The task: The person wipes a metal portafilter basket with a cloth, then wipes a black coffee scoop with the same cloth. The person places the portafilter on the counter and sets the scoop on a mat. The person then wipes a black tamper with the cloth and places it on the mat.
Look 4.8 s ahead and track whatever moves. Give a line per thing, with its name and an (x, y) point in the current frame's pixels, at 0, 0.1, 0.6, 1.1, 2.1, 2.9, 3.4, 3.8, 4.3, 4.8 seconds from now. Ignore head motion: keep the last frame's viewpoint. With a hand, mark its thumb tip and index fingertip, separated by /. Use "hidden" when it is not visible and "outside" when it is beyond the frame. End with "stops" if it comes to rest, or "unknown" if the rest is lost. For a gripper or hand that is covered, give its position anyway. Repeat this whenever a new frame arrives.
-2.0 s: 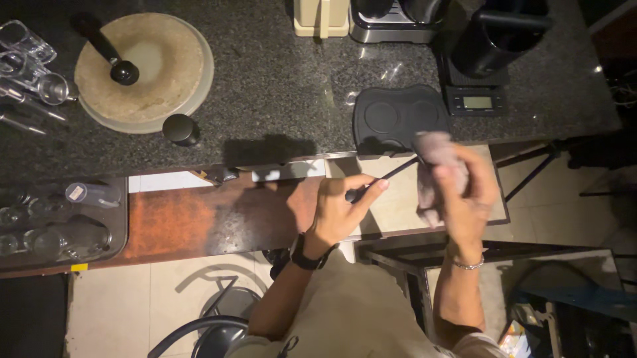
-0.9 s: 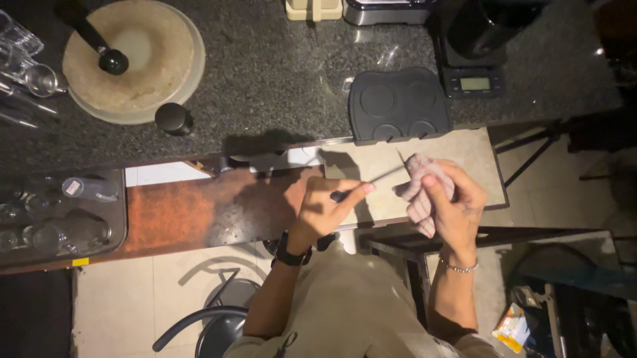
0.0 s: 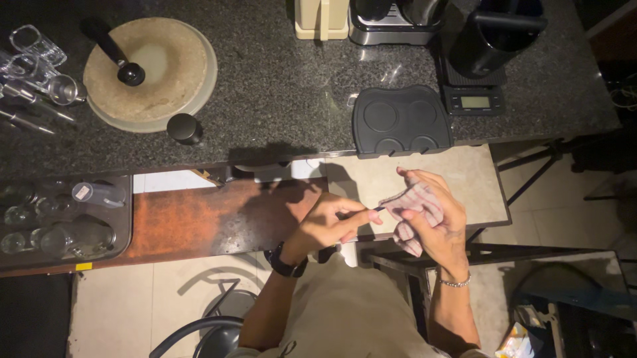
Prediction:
black coffee scoop with tamper end: (374, 210) (375, 212) (385, 204) (391, 216) (395, 207) (394, 206) (402, 214) (399, 210) (398, 210) (385, 199)
pink striped cloth: (416, 210) (416, 211) (424, 198) (428, 203) (429, 194) (428, 192) (435, 197) (433, 196) (430, 195) (407, 185)
left hand: (373, 217)/(379, 222) (372, 217)/(378, 232) (389, 208)/(390, 210) (390, 208)/(402, 237) (399, 213)/(394, 214) (399, 214)/(391, 216) (400, 217)/(392, 242) (403, 219)/(396, 226) (401, 216)/(395, 231) (385, 198)/(385, 197)
right hand: (400, 211)/(409, 177) (398, 215)/(408, 179) (413, 191)/(419, 168) (423, 196)/(430, 180) (423, 184)/(428, 171) (421, 185)/(436, 172) (430, 192)/(444, 186) (430, 190)/(442, 186) (426, 189)/(439, 181) (408, 203)/(421, 176)

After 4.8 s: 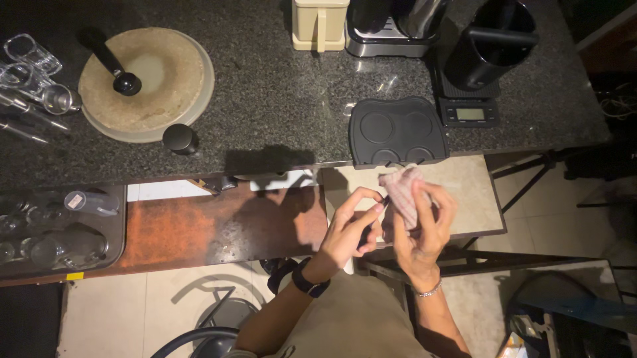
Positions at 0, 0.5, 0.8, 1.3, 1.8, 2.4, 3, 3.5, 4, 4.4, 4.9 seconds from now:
black coffee scoop with tamper end: (380, 209) (387, 198) (387, 203) (389, 217) (384, 226) (378, 216) (377, 217) (374, 221) (377, 226) (378, 232) (376, 224)
pink striped cloth: (401, 195) (388, 212) (390, 209) (367, 241) (358, 220) (347, 203) (351, 208) (348, 214) (349, 214) (350, 221) (350, 220)
left hand: (380, 208)/(380, 207) (380, 217)/(382, 198) (401, 230)/(389, 211) (373, 230)/(368, 212) (362, 222)/(349, 183) (353, 202)/(336, 180) (356, 210)/(349, 190) (354, 205)/(358, 185) (353, 217)/(356, 204) (354, 223)/(358, 208) (346, 209)/(351, 192)
right hand: (403, 213)/(415, 186) (391, 221)/(400, 204) (393, 220)/(403, 199) (404, 232)/(405, 203) (379, 232)/(385, 222) (385, 221)/(386, 215) (380, 228)/(378, 217) (377, 232)/(377, 213) (378, 232)/(379, 225) (383, 237)/(384, 228) (379, 228)/(380, 219)

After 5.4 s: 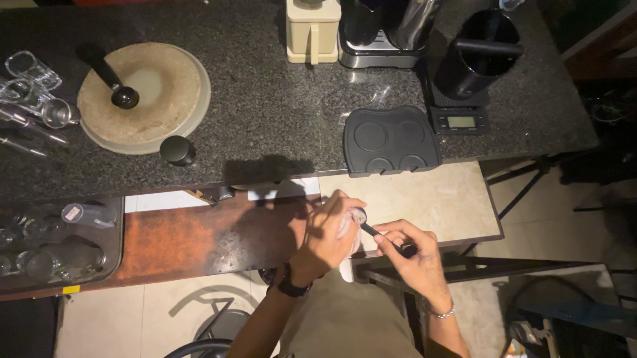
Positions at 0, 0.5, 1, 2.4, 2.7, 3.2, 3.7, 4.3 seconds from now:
black coffee scoop with tamper end: (375, 233) (371, 231) (387, 242) (375, 240) (382, 243) (374, 238) (384, 248) (383, 233)
pink striped cloth: (348, 227) (346, 229) (356, 236) (352, 233) (356, 236) (352, 234) (356, 246) (352, 228)
left hand: (355, 219)/(359, 204) (345, 216)/(354, 205) (358, 236)/(363, 224) (362, 218)/(361, 204) (364, 232)/(369, 201) (362, 219)/(361, 204) (363, 247)/(382, 225) (365, 219)/(355, 195)
right hand: (377, 239)/(376, 230) (372, 237)/(371, 226) (397, 245)/(389, 236) (374, 247)/(374, 234) (387, 248)/(385, 239) (374, 246)/(373, 234) (387, 253)/(383, 247) (387, 240)/(385, 231)

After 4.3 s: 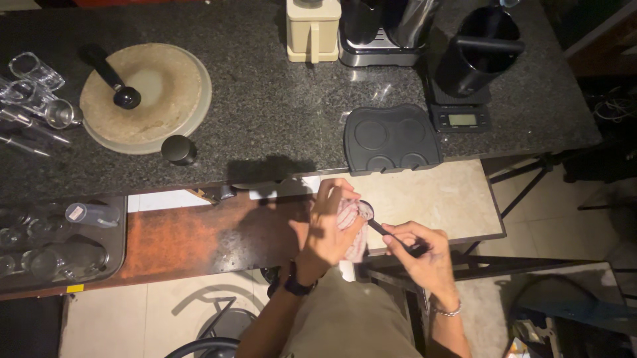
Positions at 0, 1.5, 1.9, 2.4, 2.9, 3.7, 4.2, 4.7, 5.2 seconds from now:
black coffee scoop with tamper end: (383, 232) (384, 247) (349, 229) (330, 233) (312, 231) (311, 193) (307, 207) (295, 200) (315, 220)
pink striped cloth: (351, 227) (361, 237) (320, 222) (284, 225) (281, 235) (268, 179) (273, 212) (264, 180) (279, 218)
left hand: (364, 218)/(354, 194) (356, 235)/(366, 223) (320, 215)/(323, 197) (290, 225)/(296, 206) (282, 231)/(297, 224) (270, 173)/(275, 150) (278, 207)/(295, 202) (269, 170)/(270, 148) (287, 214)/(300, 211)
right hand: (387, 239)/(385, 229) (387, 250)/(386, 243) (353, 237)/(354, 228) (335, 241)/(333, 233) (319, 221)/(316, 223) (315, 195)/(310, 186) (317, 193)/(308, 190) (299, 206)/(299, 192) (323, 215)/(319, 214)

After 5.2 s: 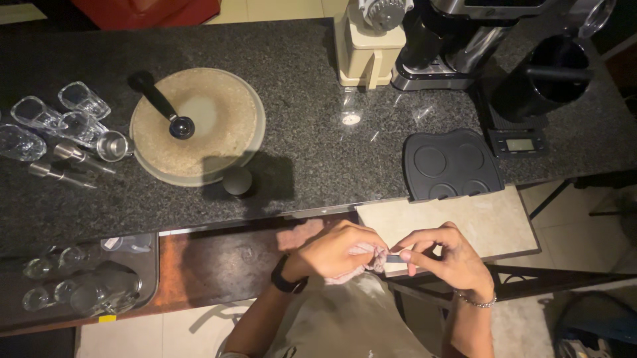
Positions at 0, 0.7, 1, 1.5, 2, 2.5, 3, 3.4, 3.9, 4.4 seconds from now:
black coffee scoop with tamper end: (396, 259) (377, 234) (391, 231) (391, 243) (370, 229) (395, 247) (373, 227) (402, 234) (368, 226) (393, 237)
pink striped cloth: (361, 259) (350, 217) (356, 221) (347, 237) (344, 207) (349, 243) (347, 201) (353, 227) (344, 199) (350, 228)
left hand: (369, 253)/(384, 250) (354, 212)/(355, 186) (364, 214)/(360, 194) (358, 227)/(368, 214) (349, 202)/(338, 184) (364, 242)/(370, 230) (353, 194)/(346, 178) (366, 226)/(374, 213) (350, 191)/(342, 176) (363, 223)/(368, 213)
right hand: (405, 253)/(399, 252) (389, 239)/(380, 225) (410, 233)/(393, 222) (399, 246)/(385, 236) (365, 237)/(367, 214) (411, 241)/(389, 233) (370, 235)/(371, 208) (421, 218)/(395, 217) (363, 227)/(363, 206) (395, 242)/(385, 228)

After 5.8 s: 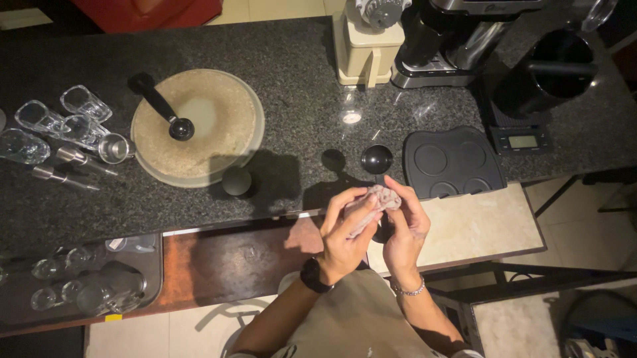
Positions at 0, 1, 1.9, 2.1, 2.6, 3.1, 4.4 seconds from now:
pink striped cloth: (371, 206) (371, 209) (365, 212) (370, 216) (369, 214) (366, 213) (370, 224)
right hand: (388, 207)/(387, 181) (393, 207)/(390, 182) (388, 220)/(389, 189) (399, 215)/(394, 188) (403, 213)/(395, 186) (399, 211)/(394, 187) (399, 207)/(393, 186)

